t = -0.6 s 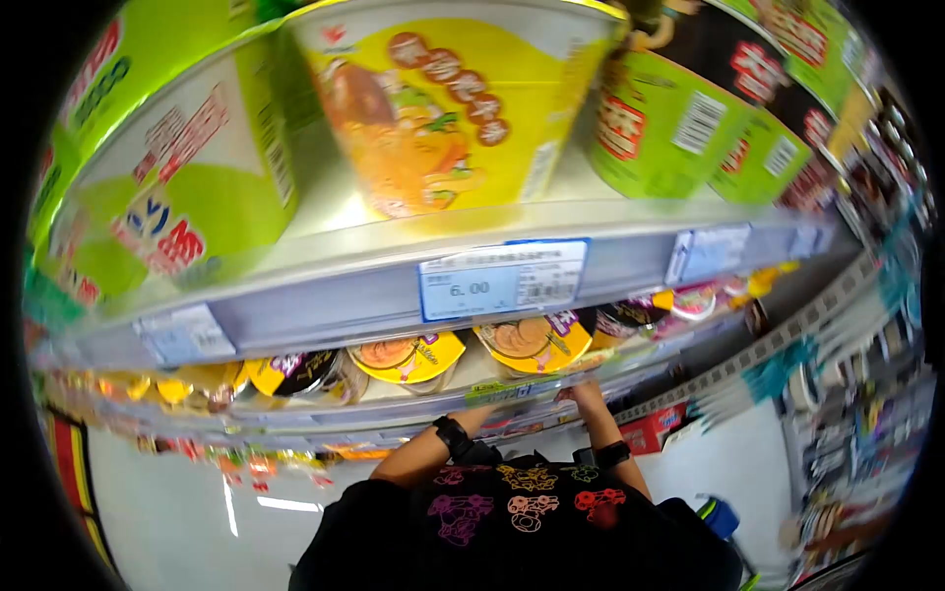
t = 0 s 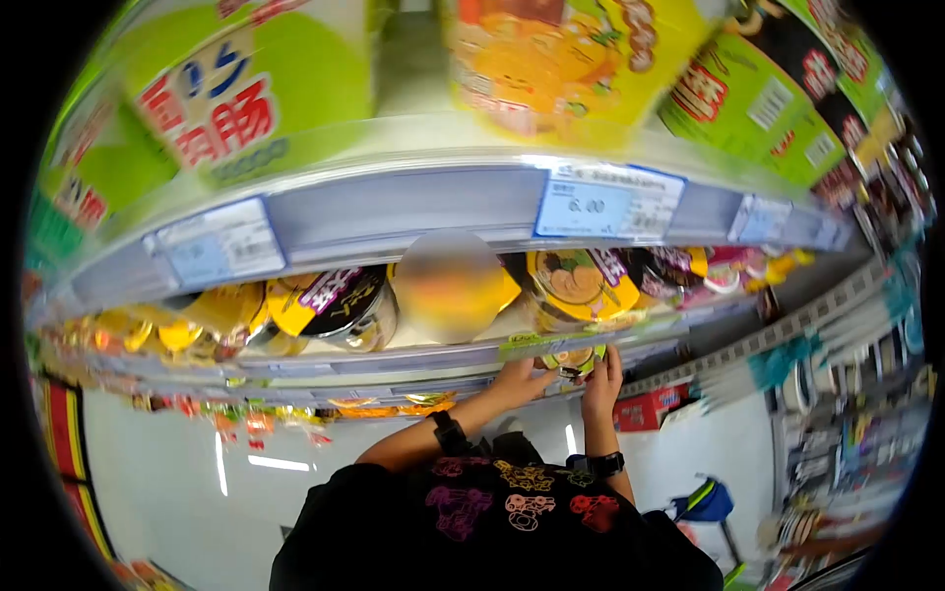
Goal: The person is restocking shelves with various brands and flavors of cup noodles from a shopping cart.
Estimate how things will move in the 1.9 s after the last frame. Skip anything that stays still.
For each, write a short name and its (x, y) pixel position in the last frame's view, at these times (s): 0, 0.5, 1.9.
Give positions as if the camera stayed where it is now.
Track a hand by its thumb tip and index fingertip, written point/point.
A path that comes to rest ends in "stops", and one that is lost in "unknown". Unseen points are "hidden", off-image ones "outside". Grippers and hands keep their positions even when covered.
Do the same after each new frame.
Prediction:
green and black noodle cup: (571, 359) (618, 521) (631, 560)
left hand: (555, 375)/(546, 357) (589, 524)/(622, 482) outside/(607, 583)
right hand: (597, 359)/(601, 343) (613, 542)/(636, 533) outside

